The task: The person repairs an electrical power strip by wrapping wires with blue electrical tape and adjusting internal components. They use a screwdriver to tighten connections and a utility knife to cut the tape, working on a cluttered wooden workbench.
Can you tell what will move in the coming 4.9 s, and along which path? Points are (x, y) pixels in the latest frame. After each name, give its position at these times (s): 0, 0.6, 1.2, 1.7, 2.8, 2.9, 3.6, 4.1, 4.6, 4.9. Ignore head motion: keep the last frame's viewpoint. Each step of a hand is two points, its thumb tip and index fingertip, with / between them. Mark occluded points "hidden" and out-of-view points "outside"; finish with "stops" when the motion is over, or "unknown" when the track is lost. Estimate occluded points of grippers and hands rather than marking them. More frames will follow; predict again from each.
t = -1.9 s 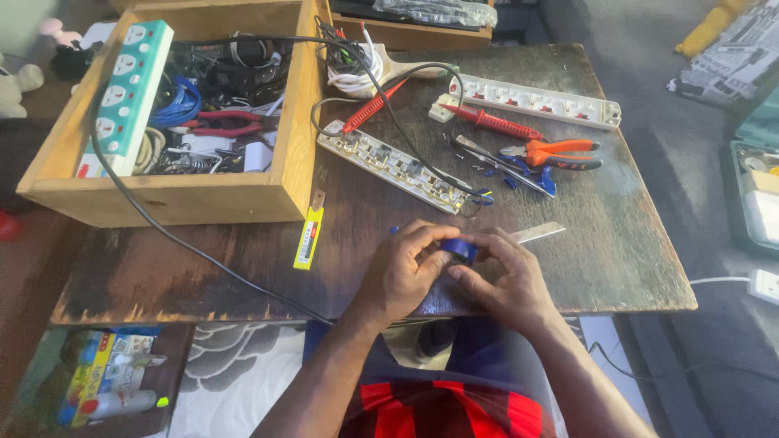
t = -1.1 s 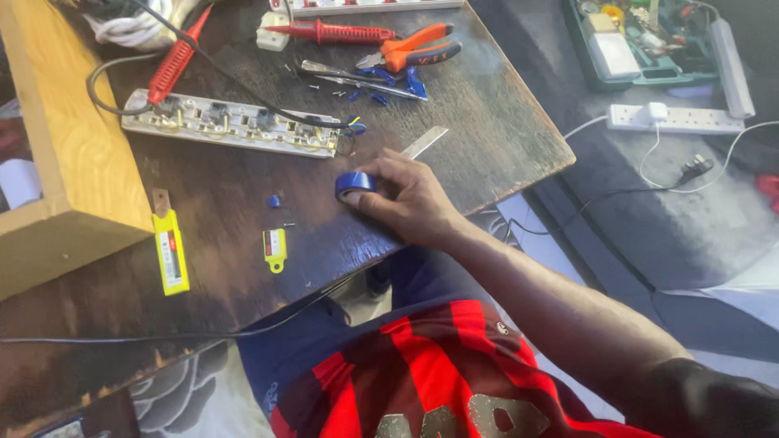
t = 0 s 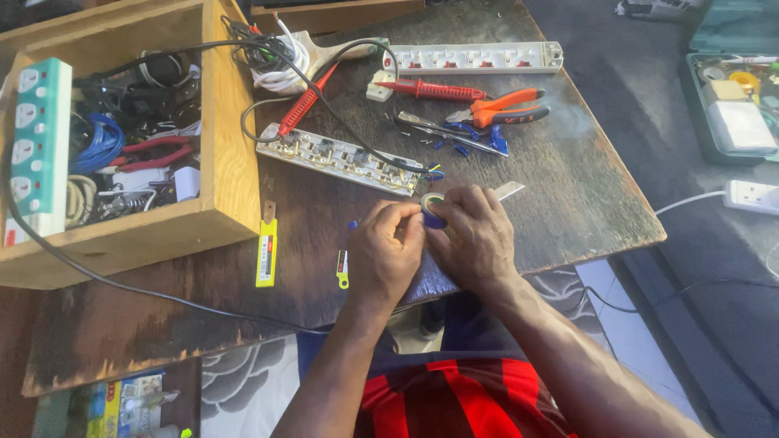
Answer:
blue electrical tape roll: (433, 211) (429, 230) (441, 226) (449, 232) (460, 206) (456, 204) (440, 206) stops
left hand: (420, 217)/(416, 209) (409, 221)/(403, 227) (424, 218)/(420, 222) (424, 228)/(415, 217) (425, 191)/(422, 187) (424, 193)/(418, 187) stops
right hand: (426, 226)/(433, 206) (426, 247)/(433, 220) (430, 252)/(447, 221) (442, 247)/(447, 214) (461, 197)/(456, 196) (456, 196)/(453, 195) (440, 200)/(430, 191) stops

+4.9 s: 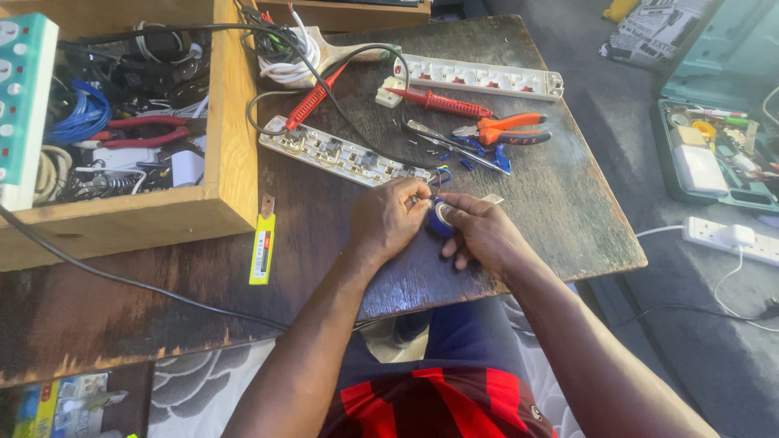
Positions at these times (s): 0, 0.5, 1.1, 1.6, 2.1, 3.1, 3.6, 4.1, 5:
blue electrical tape roll: (442, 217) (429, 208) (429, 214) (415, 216) (413, 219) (425, 227) (429, 228) (436, 224) (439, 231)
left hand: (429, 201)/(425, 192) (425, 201)/(427, 194) (417, 223)/(429, 200) (424, 232)/(421, 207) (420, 234)/(419, 204) (407, 208)/(423, 205) (417, 211)/(423, 206) (424, 205)/(429, 205) (429, 211)/(425, 204)
right hand: (446, 210)/(436, 201) (448, 205)/(430, 202) (448, 212)/(433, 208) (444, 216)/(431, 206) (430, 213)/(426, 204) (436, 221)/(430, 207) (439, 224)/(436, 206) (448, 222)/(454, 219) (448, 232)/(447, 205)

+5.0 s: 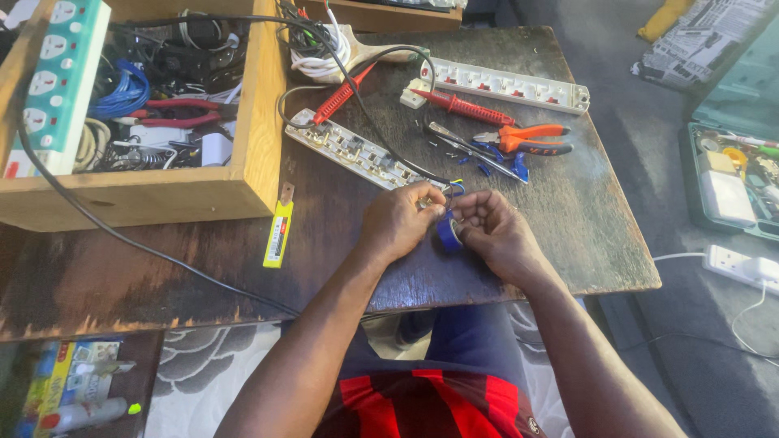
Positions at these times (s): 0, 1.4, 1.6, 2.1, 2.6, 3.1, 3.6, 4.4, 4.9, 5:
blue electrical tape roll: (449, 231) (422, 189) (425, 183) (422, 184) (426, 186) (426, 189) (436, 192) (449, 204) stops
left hand: (441, 210)/(438, 204) (435, 205)/(436, 212) (431, 202)/(437, 210) (435, 205)/(412, 205) (440, 210)/(430, 207) (435, 212)/(428, 209) (433, 209)/(423, 208) (432, 212)/(431, 203) (433, 213)/(429, 209) (434, 207)/(427, 202)
right hand: (458, 233)/(459, 207) (442, 202)/(438, 212) (444, 198)/(439, 211) (448, 197)/(444, 213) (445, 200)/(439, 210) (445, 214)/(445, 182) (447, 210)/(452, 202) (447, 218)/(459, 206) stops

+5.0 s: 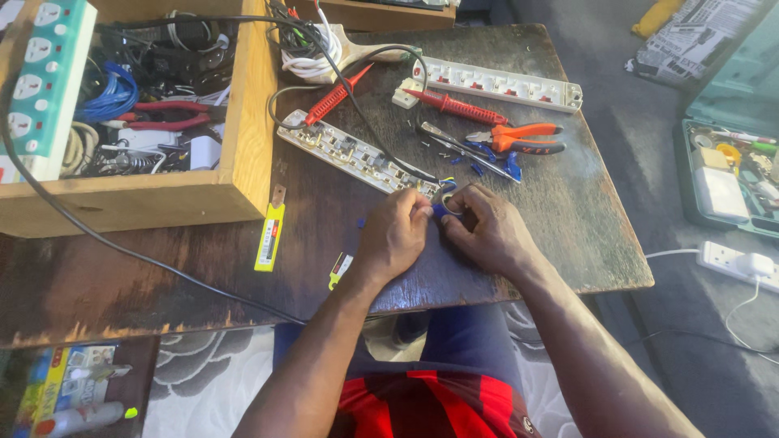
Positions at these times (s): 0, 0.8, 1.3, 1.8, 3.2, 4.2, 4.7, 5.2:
blue electrical tape roll: (449, 204) (453, 218) (439, 223) (447, 195) (420, 186) (424, 185) stops
right hand: (445, 222)/(456, 207) (462, 224)/(464, 221) (448, 230)/(446, 221) (471, 201)/(458, 193) (448, 196)/(445, 192) (459, 197)/(442, 185) (448, 204)/(438, 188) (448, 199)/(440, 197)

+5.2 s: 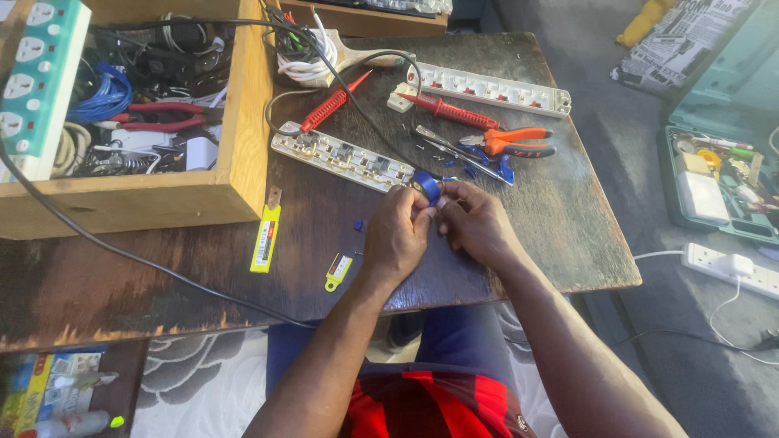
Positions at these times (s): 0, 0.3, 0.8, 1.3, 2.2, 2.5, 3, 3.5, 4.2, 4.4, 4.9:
blue electrical tape roll: (425, 187) (427, 187) (429, 188) (429, 185) (435, 193) (438, 194) (447, 205) (443, 213) (430, 203) (424, 206) (422, 215)
left hand: (432, 211)/(421, 203) (434, 212)/(423, 204) (400, 169)/(414, 142) (412, 174)/(414, 144) (432, 215)/(424, 196) (429, 203)/(424, 197) (427, 194)/(419, 193) (432, 199)/(427, 192) (444, 212)/(430, 200) (445, 213)/(425, 194) (420, 208)/(421, 197)
right hand: (443, 201)/(435, 198) (442, 202)/(435, 195) (447, 198)/(437, 192) (445, 197)/(443, 180) (441, 207)/(448, 198) (443, 216)/(450, 195) (443, 214)/(448, 181) (458, 206)/(440, 194) (443, 207)/(434, 192) (452, 209)/(440, 196) (433, 185)/(434, 195)

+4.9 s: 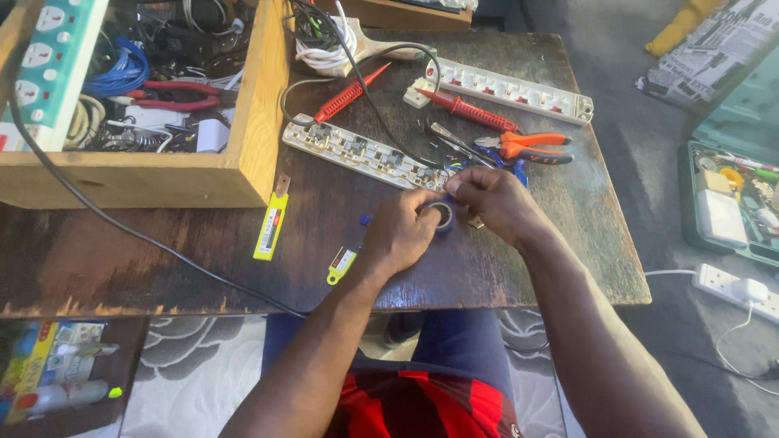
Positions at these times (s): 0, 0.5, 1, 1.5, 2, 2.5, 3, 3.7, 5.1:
blue electrical tape roll: (437, 215) (426, 199) (440, 203) (447, 187) (446, 165) (448, 171) (448, 175) (446, 178) (460, 206)
left hand: (435, 208)/(437, 196) (424, 190)/(422, 179) (461, 213)/(439, 193) (442, 197)/(446, 182) (463, 199)/(457, 177) (460, 194)/(457, 180) (462, 196)/(459, 190) (454, 199)/(451, 193) (448, 206)/(451, 200)
right hand: (450, 186)/(450, 195) (457, 183)/(454, 202) (466, 177)/(459, 189) (466, 176)/(461, 189) (472, 167)/(476, 187) (473, 171)/(472, 184) (475, 180)/(463, 182) (460, 194)/(455, 179) (459, 216)/(465, 200)

